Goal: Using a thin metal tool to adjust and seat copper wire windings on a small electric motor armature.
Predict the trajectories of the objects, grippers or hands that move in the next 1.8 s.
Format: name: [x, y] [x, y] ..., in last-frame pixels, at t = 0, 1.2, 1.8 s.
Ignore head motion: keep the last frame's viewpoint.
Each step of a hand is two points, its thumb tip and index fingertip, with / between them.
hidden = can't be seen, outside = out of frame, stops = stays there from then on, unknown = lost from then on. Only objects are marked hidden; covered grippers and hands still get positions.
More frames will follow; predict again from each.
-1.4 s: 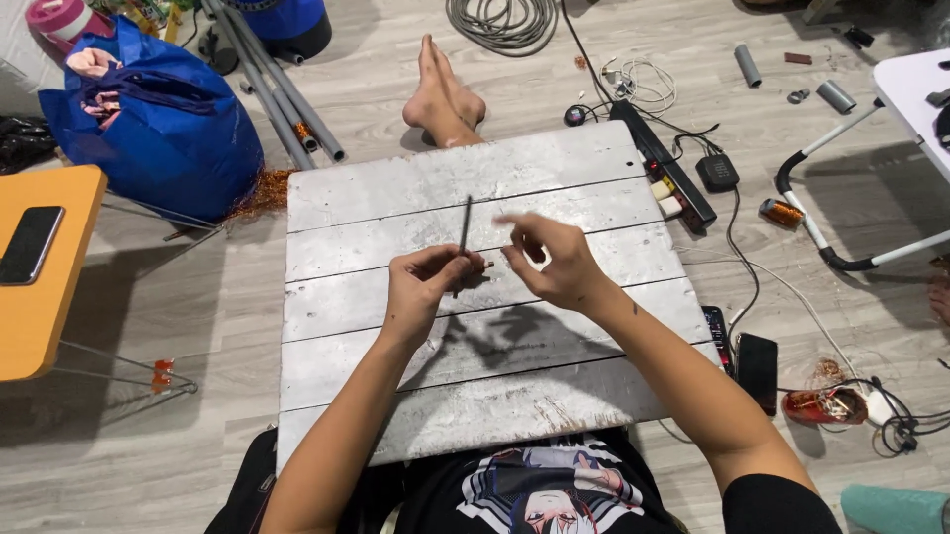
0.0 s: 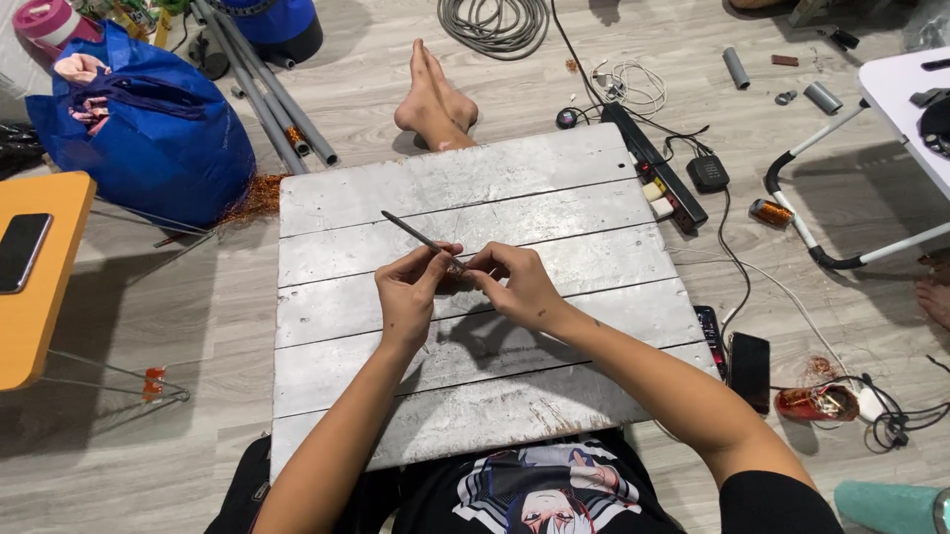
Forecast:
right hand: [468, 274]/[467, 269] [478, 259]/[483, 258] [470, 269]/[475, 267]

